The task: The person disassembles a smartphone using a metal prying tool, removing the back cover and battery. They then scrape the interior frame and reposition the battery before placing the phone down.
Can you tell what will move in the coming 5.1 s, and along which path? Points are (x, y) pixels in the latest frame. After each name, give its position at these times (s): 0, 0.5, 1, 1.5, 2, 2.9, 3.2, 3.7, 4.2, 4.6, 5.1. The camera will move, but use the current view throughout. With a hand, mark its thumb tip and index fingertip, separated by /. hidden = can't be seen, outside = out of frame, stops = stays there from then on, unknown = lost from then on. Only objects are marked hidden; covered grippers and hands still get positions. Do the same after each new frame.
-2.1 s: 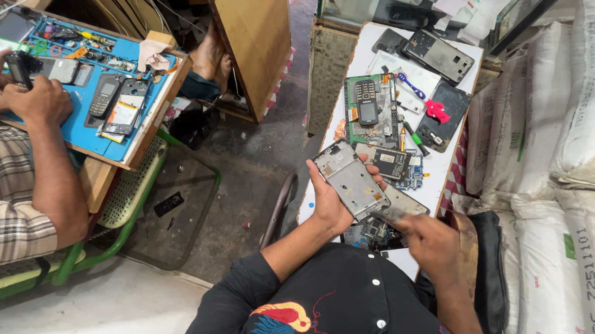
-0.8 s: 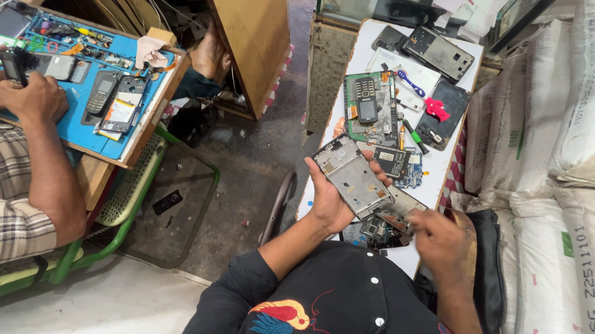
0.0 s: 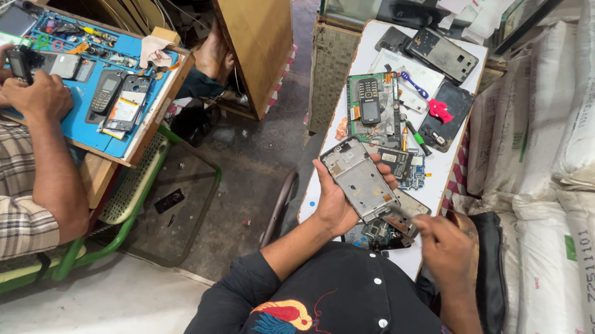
silver smartphone frame: (358, 179) (359, 179) (363, 181) (371, 178) (367, 179) (367, 182) (368, 181) (366, 182) (369, 183) (375, 186) (365, 182)
slim grey brush-like tool: (412, 220) (404, 222) (401, 221) (396, 218) (404, 218) (408, 221) (404, 221) (410, 214) (390, 226) (390, 230) (407, 222)
left hand: (311, 158)/(378, 155) (313, 160)/(377, 154) (323, 155)/(378, 152) (339, 160)/(381, 154) (332, 164)/(381, 155) (336, 164)/(391, 170) (336, 166)/(389, 169) (335, 168)/(390, 171) (336, 168)/(391, 170) (341, 170)/(396, 174) (334, 168)/(387, 173)
right hand: (413, 221)/(416, 219) (409, 221)/(411, 216) (410, 222)/(410, 216) (404, 220)/(405, 214) (403, 223)/(405, 217) (408, 223)/(411, 220) (410, 224)/(413, 220) (411, 221)/(413, 217) (394, 225)/(398, 221) (395, 229)/(399, 226) (407, 224)/(409, 220)

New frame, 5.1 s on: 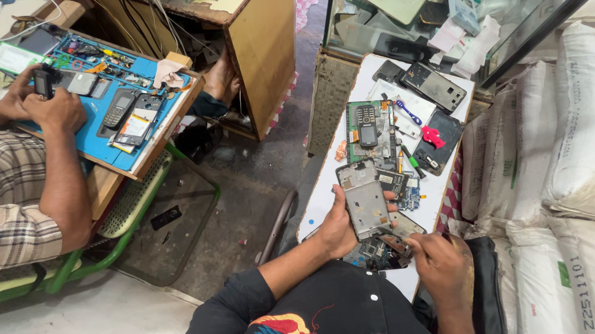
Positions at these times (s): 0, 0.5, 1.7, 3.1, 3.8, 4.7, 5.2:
slim grey brush-like tool: (403, 238) (404, 239) (403, 241) (400, 243) (392, 241) (386, 237) (399, 232)
right hand: (404, 241)/(406, 237) (407, 241)/(411, 237) (408, 245)/(409, 240) (403, 241)/(406, 234) (398, 239)/(400, 234) (392, 238)/(394, 233) (399, 236)/(402, 231)

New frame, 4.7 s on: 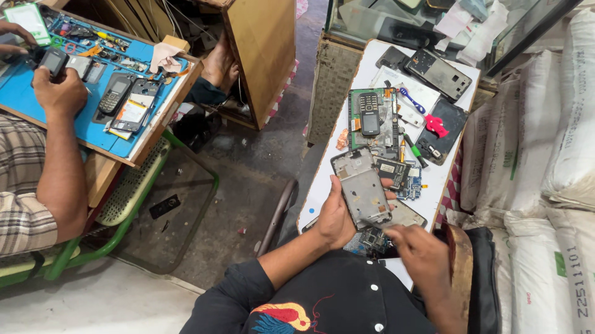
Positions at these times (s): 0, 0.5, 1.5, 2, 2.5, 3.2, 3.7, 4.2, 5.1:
slim grey brush-like tool: (387, 229) (400, 225) (379, 234) (403, 224) (385, 233) (394, 233) (404, 224) (402, 225) (384, 229)
right hand: (393, 230)/(395, 225) (401, 228)/(404, 224) (388, 235)/(390, 230) (402, 229)/(404, 224) (392, 234)/(394, 229) (400, 230)/(403, 226) (402, 225)/(405, 223) (404, 225)/(407, 222) (395, 227)/(398, 223)

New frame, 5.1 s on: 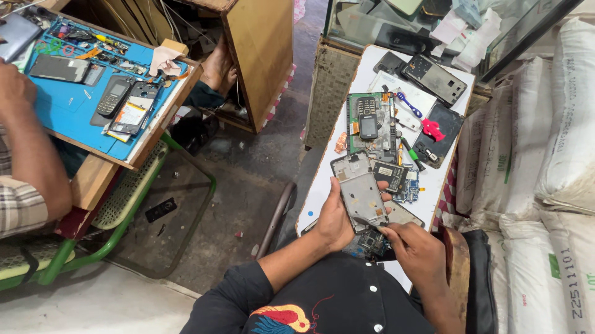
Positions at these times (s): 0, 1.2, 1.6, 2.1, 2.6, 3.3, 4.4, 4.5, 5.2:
silver smartphone frame: (360, 191) (351, 186) (354, 187) (352, 185) (354, 171) (358, 161) (360, 169) stops
slim grey brush-like tool: (381, 229) (393, 222) (381, 228) (383, 228) (382, 223) (391, 218) (422, 215) (392, 220) (395, 223)
left hand: (329, 175)/(378, 178) (323, 173)/(371, 174) (324, 172)/(370, 171) (320, 171)/(368, 169) (320, 164)/(367, 159) (321, 157)/(370, 152) (325, 162)/(369, 156) stops
right hand: (392, 228)/(395, 223) (394, 225)/(396, 219) (386, 229)/(388, 223) (385, 232)/(389, 226) (390, 226)/(395, 223) (393, 216)/(396, 215) (421, 213)/(422, 214) (398, 219)/(400, 218) (397, 224)/(401, 220)

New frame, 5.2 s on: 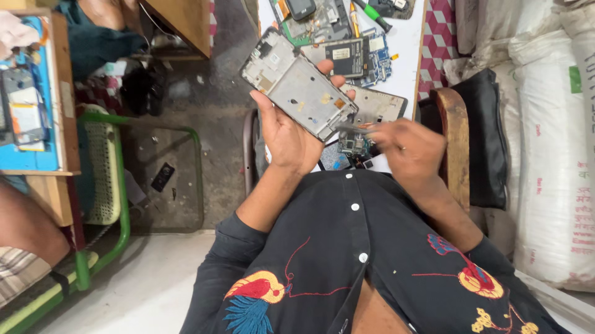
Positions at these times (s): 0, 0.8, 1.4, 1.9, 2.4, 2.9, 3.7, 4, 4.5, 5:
silver smartphone frame: (298, 83) (339, 112) (348, 118) (349, 127) (338, 119) (343, 120) (341, 127) (342, 130) (343, 130) (340, 125)
slim grey brush-like tool: (368, 132) (363, 123) (366, 126) (378, 100) (383, 94) (362, 109) (381, 96) (386, 99) (371, 100) (367, 112)
left hand: (249, 91)/(304, 58) (289, 106)/(339, 73) (299, 129)/(350, 87) (329, 128)/(355, 98) (331, 118)/(334, 99) (340, 119)/(337, 101) (338, 121)/(338, 104) (339, 124)/(339, 109) (340, 123)/(339, 108) (336, 119)/(335, 105)
right hand: (371, 132)/(375, 124) (383, 123)/(362, 115) (389, 125)/(368, 113) (401, 116)/(381, 96) (394, 112)/(377, 92) (385, 117)/(372, 97) (395, 109)/(385, 88) (399, 109)/(388, 89) (379, 115)/(378, 97) (371, 121)/(368, 109)

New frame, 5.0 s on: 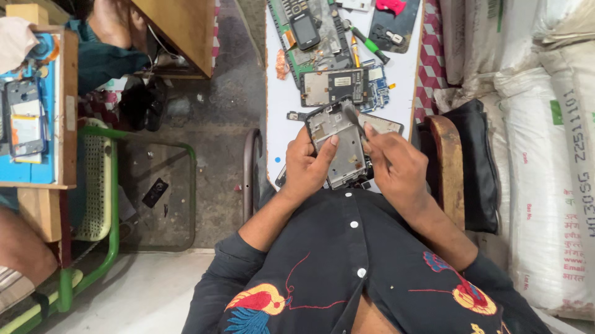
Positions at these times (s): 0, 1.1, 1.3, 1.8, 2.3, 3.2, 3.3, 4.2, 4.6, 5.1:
slim grey brush-like tool: (363, 133) (360, 128) (337, 139) (365, 128) (350, 144) (371, 136) (360, 144) (374, 135) (342, 145) (347, 146)
left hand: (334, 138)/(333, 124) (333, 140)/(332, 125) (336, 141)/(332, 127) (329, 140)/(329, 126) (333, 147)/(333, 129) (336, 150)/(331, 127) (339, 151)/(335, 127) (332, 144)/(330, 124) stops
right hand: (367, 142)/(365, 130) (360, 135)/(376, 119) (354, 145)/(358, 136) (368, 135)/(374, 127) (356, 144)/(363, 134) (367, 139)/(379, 131) (363, 144)/(376, 136) (365, 138)/(375, 136) (350, 145)/(365, 140) (356, 144)/(367, 140)

